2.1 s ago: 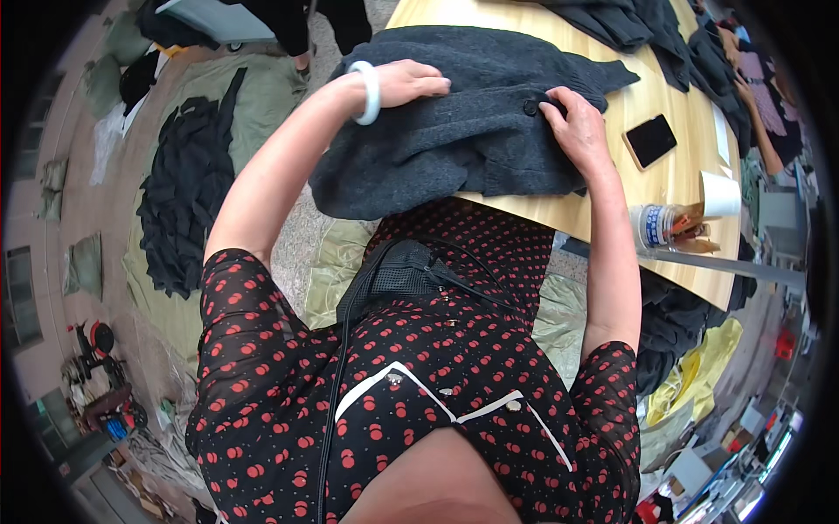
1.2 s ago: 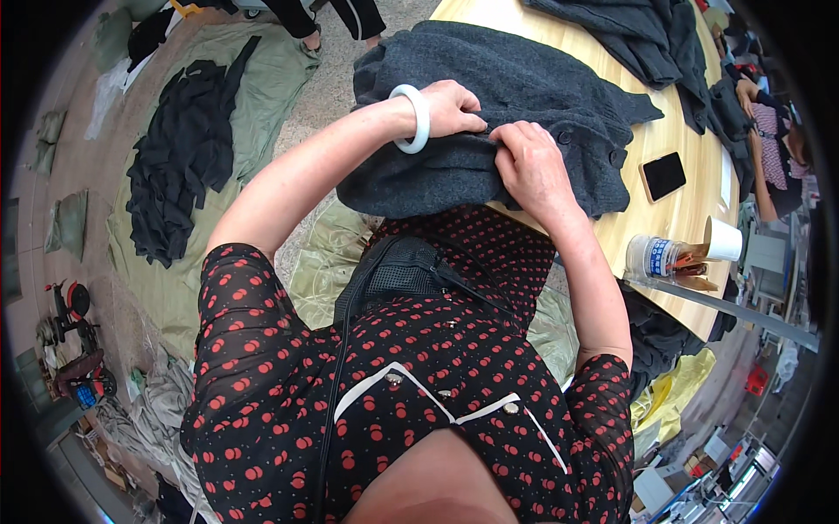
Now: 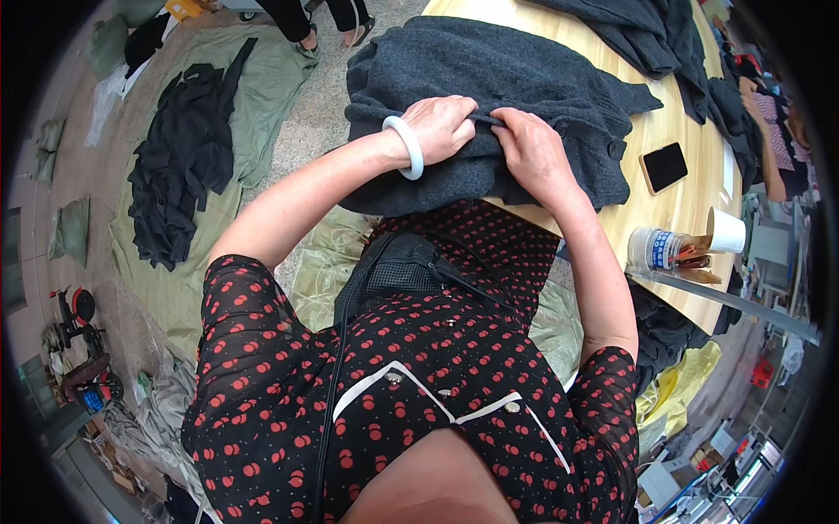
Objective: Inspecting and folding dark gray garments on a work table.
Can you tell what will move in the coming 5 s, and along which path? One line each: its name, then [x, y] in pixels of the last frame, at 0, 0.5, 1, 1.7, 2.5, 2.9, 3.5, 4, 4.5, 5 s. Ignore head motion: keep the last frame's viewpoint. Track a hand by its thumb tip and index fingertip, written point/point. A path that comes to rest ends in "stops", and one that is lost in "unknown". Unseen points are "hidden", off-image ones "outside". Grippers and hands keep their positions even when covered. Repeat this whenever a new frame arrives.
dark gray buttoned cardigan: [488, 107] [481, 108] [456, 109] [468, 115] [504, 108] [516, 102] [483, 108] [478, 110] [461, 119] [443, 127]
left hand: [466, 123]/[468, 110] [491, 126]/[486, 117] [387, 127]/[390, 122] [383, 147]/[383, 127] [374, 125]/[366, 126] [384, 137]/[374, 133] [386, 140]/[388, 127] [404, 142]/[401, 134] [407, 133]/[419, 71] [405, 162]/[417, 136]
right hand: [498, 128]/[497, 115] [511, 114]/[518, 112] [432, 131]/[435, 115] [406, 171]/[412, 164] [397, 144]/[395, 138] [407, 143]/[411, 139] [414, 147]/[416, 145] [427, 134]/[426, 131] [474, 131]/[475, 109] [565, 122]/[567, 103]

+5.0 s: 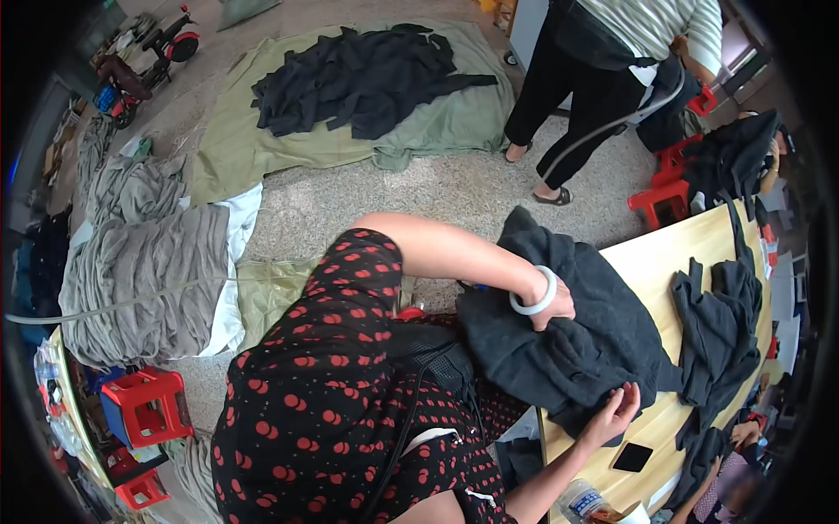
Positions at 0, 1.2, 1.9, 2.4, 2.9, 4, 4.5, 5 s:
dark gray buttoned cardigan: [714, 334] [715, 330] [732, 337] [653, 374] [603, 367] [611, 375] [615, 376] [613, 384]
left hand: [536, 324]/[555, 316] [569, 300]/[606, 271] [565, 302]/[604, 273] [643, 286]/[641, 311] [625, 295]/[627, 323] [578, 402]/[602, 384] [640, 306]/[633, 316] [590, 372]/[598, 365]
right hand: [622, 391]/[633, 382] [700, 312]/[705, 323] [792, 346]/[791, 342] [688, 352]/[686, 337] [653, 395]/[661, 396] [644, 372]/[663, 362] [669, 387]/[674, 373] outside

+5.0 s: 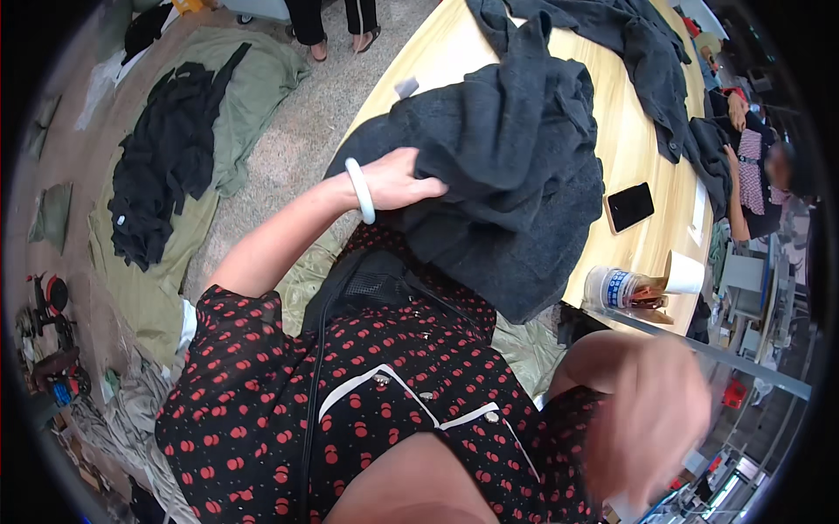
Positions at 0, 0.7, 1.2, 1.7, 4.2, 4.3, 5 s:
dark gray buttoned cardigan: [492, 177] [457, 158] [478, 167] [486, 191] [550, 78] [526, 84] [472, 150]
left hand: [450, 190]/[461, 174] [312, 103]/[299, 96] [463, 86]/[453, 85] [523, 56]/[521, 46] unknown
right hand: [636, 469]/[610, 477] [503, 102]/[522, 68] [564, 168]/[565, 164] [561, 129]/[560, 77] [707, 98]/[710, 91] [674, 91]/[680, 76] [532, 175]/[540, 166]

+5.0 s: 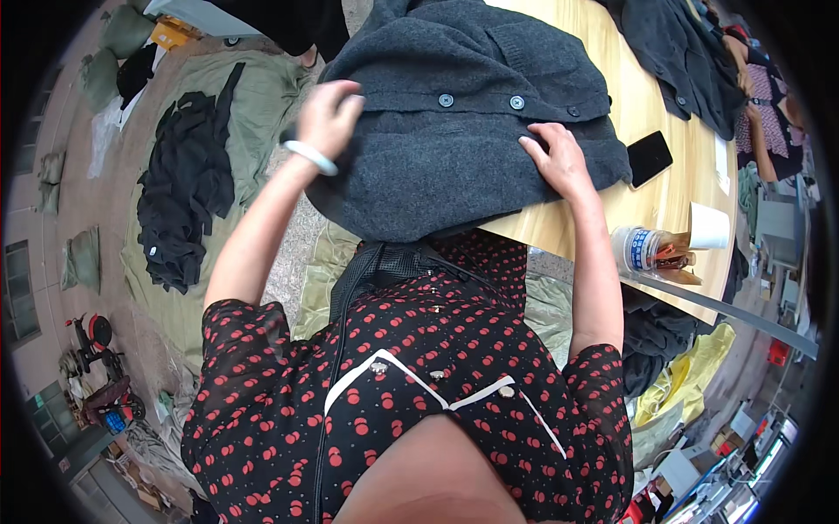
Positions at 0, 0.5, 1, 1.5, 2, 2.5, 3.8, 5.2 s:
left hand: [358, 99]/[353, 82] [544, 143]/[544, 125] [555, 131]/[550, 122] [578, 154]/[566, 134] [566, 150]/[562, 142] [568, 154]/[560, 148] [563, 159]/[559, 150] [574, 161]/[578, 151]
right hand: [528, 138]/[536, 127] [524, 181]/[523, 164] [590, 198]/[596, 185] [579, 190]/[580, 183] [580, 187]/[580, 181] [579, 173]/[577, 165] [580, 168]/[583, 155] [592, 161]/[586, 154]

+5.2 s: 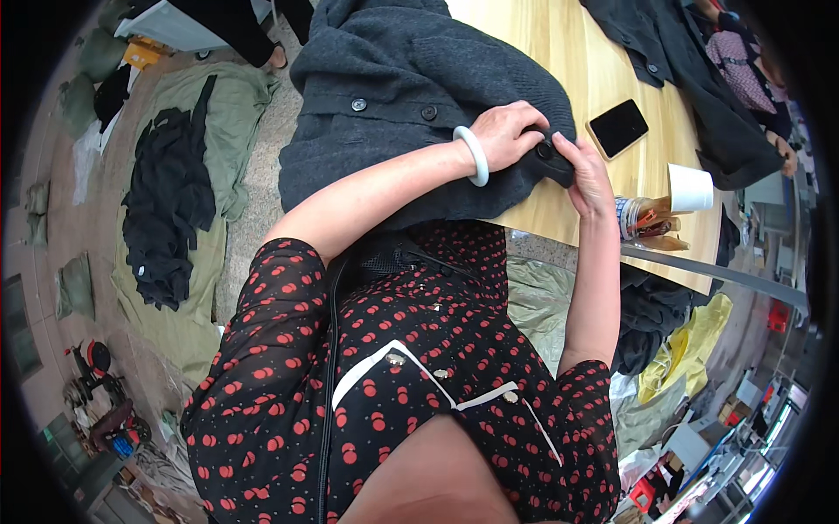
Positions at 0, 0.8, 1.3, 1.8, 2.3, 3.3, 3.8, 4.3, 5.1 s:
left hand: [540, 135]/[544, 124] [525, 135]/[526, 116] [556, 175]/[528, 156] [326, 124]/[311, 122] [359, 114]/[354, 107] [491, 128]/[489, 112] [493, 119]/[489, 113] [496, 137]/[490, 121] [498, 124]/[487, 125]
right hand: [559, 133]/[552, 126] [618, 111]/[609, 95] [619, 116]/[612, 99] [629, 108]/[625, 99] [620, 114]/[620, 107] [510, 152]/[514, 138] [506, 151]/[504, 143] [509, 147]/[509, 139] [503, 141]/[511, 131]

